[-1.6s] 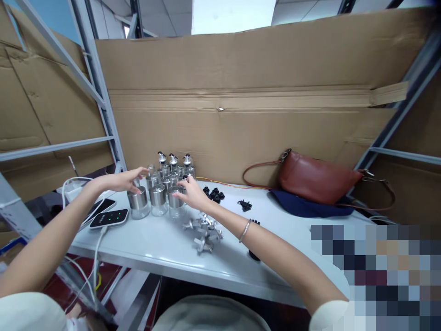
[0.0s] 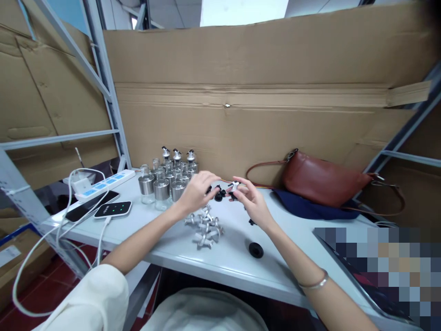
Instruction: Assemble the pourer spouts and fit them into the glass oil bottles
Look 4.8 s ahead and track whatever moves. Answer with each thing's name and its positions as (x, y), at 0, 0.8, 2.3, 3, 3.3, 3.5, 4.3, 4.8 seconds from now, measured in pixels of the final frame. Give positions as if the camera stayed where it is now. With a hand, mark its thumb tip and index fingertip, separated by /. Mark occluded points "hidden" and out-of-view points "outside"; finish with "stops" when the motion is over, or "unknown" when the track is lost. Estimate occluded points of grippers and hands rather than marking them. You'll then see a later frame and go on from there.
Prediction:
glass bottle with steel sleeve: (179, 192) (193, 203) (244, 256) (247, 259) (247, 258) (248, 261) (182, 197) (184, 196)
assembled steel and black pourer: (232, 190) (260, 196) (256, 214) (254, 219) (256, 219) (254, 219) (184, 171) (181, 173)
left hand: (215, 189)/(218, 181) (192, 185)/(184, 176) (263, 241)/(251, 210) (259, 239)/(246, 221) (256, 238)/(244, 224) (257, 237)/(245, 223) (187, 177)/(179, 171) (185, 178)/(178, 172)
right hand: (234, 191)/(232, 182) (257, 206)/(254, 194) (258, 233)/(247, 211) (259, 231)/(245, 219) (260, 232)/(244, 220) (256, 239)/(245, 217) (279, 260)/(274, 244) (262, 264)/(255, 245)

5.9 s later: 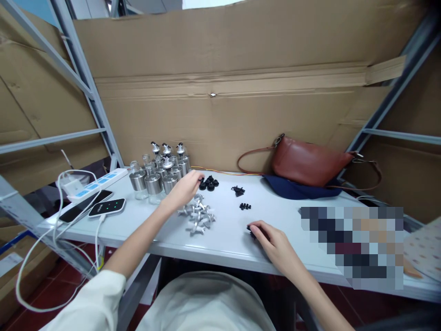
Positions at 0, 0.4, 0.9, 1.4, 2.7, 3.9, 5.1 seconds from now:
round black stopper: (251, 229) (246, 228) (239, 224) (242, 222) (250, 223) stops
round black stopper: hidden hidden hidden (232, 217) (238, 207) (218, 191) (218, 191)
steel pourer spout: hidden hidden hidden hidden hidden (207, 201) (224, 223)
left hand: (197, 182)/(204, 180) (203, 183)/(204, 186) (206, 180)/(204, 182) (222, 215)/(225, 219) (202, 215)/(204, 216) (209, 205)/(210, 206) (230, 225)/(223, 225)
right hand: (251, 227)/(251, 235) (248, 227)/(247, 231) (246, 229)/(246, 219) (243, 221)/(243, 216) (244, 207)/(243, 208) (243, 175)/(238, 176) (254, 205)/(250, 206)

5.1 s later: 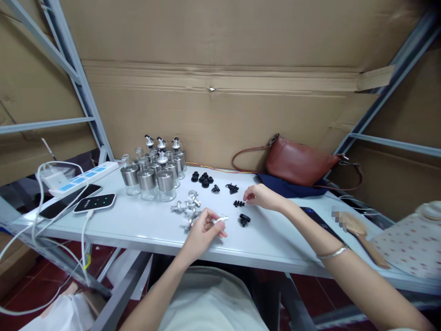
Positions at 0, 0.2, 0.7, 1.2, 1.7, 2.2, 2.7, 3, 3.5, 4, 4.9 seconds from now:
steel pourer spout: (219, 220) (218, 218) (217, 218) (220, 222) (216, 221) (218, 223) (217, 222) (216, 222) (217, 221) (216, 223) (212, 226)
small black plug: (243, 204) (243, 204) (241, 203) (250, 202) (223, 218) (223, 220) (221, 219) (220, 220) (222, 220) hidden hidden
left hand: (225, 221)/(217, 221) (223, 216)/(221, 218) (222, 216)/(217, 223) (226, 223)/(220, 227) (223, 221)/(221, 225) (220, 218)/(217, 223) (223, 222)/(220, 224) (222, 221)/(220, 226) (220, 218)/(221, 225) (224, 225)/(219, 229) (223, 224)/(214, 239)
right hand: (248, 202)/(244, 203) (246, 204)/(243, 204) (246, 204)/(244, 206) (251, 207)/(247, 207) (226, 220)/(223, 219) (228, 222)/(224, 221) (226, 221)/(220, 221) (226, 222)/(220, 223) (224, 223)/(222, 221) (226, 226)/(217, 221) (225, 222)/(218, 225)

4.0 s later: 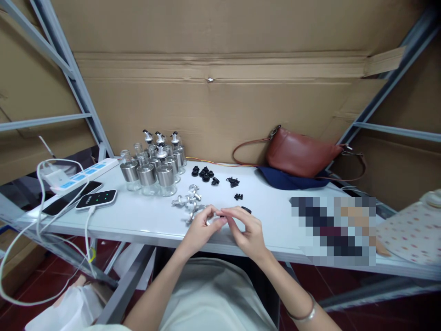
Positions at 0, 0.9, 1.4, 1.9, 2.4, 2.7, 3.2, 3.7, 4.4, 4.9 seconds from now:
round black stopper: (215, 181) (215, 181) (215, 181) (215, 181) (215, 181) (215, 181) (215, 181) (219, 182) (223, 205) (222, 208)
steel pourer spout: (217, 216) (214, 219) (216, 218) (220, 215) (223, 215) (261, 207) (269, 193) (265, 193) (242, 206) (232, 210)
left hand: (225, 218)/(221, 222) (224, 217)/(216, 232) (223, 217)/(215, 230) (226, 219)/(225, 216) (231, 224)/(218, 214) (219, 216)/(217, 213) (212, 178)/(213, 179) (221, 180)/(219, 177) (221, 213)/(216, 205) (222, 212)/(216, 202)
right hand: (227, 219)/(218, 214) (226, 215)/(219, 218) (223, 223)/(219, 222) (228, 213)/(223, 214) (231, 212)/(228, 212) (271, 206)/(265, 205) (278, 195)/(276, 190) (273, 196)/(269, 192) (248, 213)/(246, 211) (237, 214)/(234, 212)

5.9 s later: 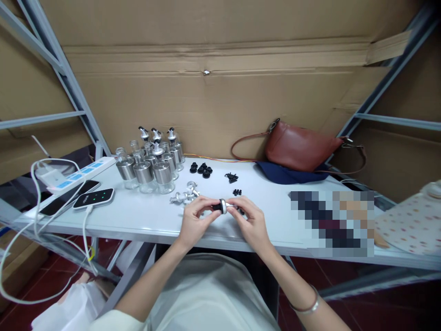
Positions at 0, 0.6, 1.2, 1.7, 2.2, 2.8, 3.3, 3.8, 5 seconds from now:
round black stopper: (218, 207) (223, 205) (223, 209) (222, 210) (224, 212) (218, 212) (221, 214) stops
black flip lever cap: hidden hidden hidden hidden hidden hidden (232, 177) (226, 194) (217, 196)
left hand: (220, 213)/(220, 203) (217, 208)/(220, 202) (222, 214)/(222, 206) (220, 215)/(220, 209) (222, 214)/(223, 205) (220, 211)/(220, 206) (224, 217)/(210, 193) (222, 214)/(214, 195) (221, 215)/(216, 193)
right hand: (229, 207)/(225, 204) (225, 209)/(223, 202) (225, 213)/(224, 206) (227, 216)/(224, 209) (229, 217)/(225, 207) (237, 175)/(233, 177) (236, 175)/(233, 178) (229, 196)/(231, 196) (226, 203)/(218, 201)

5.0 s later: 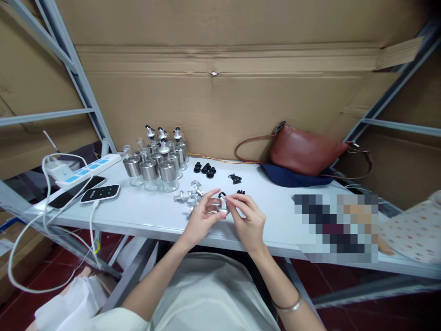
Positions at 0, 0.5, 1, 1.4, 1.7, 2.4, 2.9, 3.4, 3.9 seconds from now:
glass bottle with steel sleeve: (150, 171) (150, 171) (150, 171) (150, 171) (150, 171) (150, 171) (152, 170) (147, 167) (210, 212)
round black stopper: (225, 214) (226, 214) (227, 214) (221, 214) (221, 213) (221, 210) (229, 201) (237, 199) (248, 194)
steel pourer spout: (223, 205) (224, 206) (225, 205) (221, 203) (221, 204) (222, 200) (229, 195) (240, 193) (252, 188)
black flip lever cap: (223, 195) (225, 196) (225, 196) (222, 192) (221, 193) (222, 191) (229, 186) (246, 185) (255, 179)
left hand: (225, 214)/(221, 192) (227, 216)/(220, 189) (226, 214)/(222, 192) (223, 208)/(217, 190) (222, 208)/(216, 191) (216, 201)/(216, 185) (144, 153)/(142, 146) (140, 150)/(136, 145) (209, 186)/(208, 177)
right hand: (231, 202)/(223, 199) (233, 203)/(228, 200) (232, 203)/(227, 201) (226, 204)/(226, 192) (218, 213)/(221, 195) (224, 208)/(226, 198) (233, 202)/(227, 196) (242, 200)/(236, 194) (254, 199)/(246, 191)

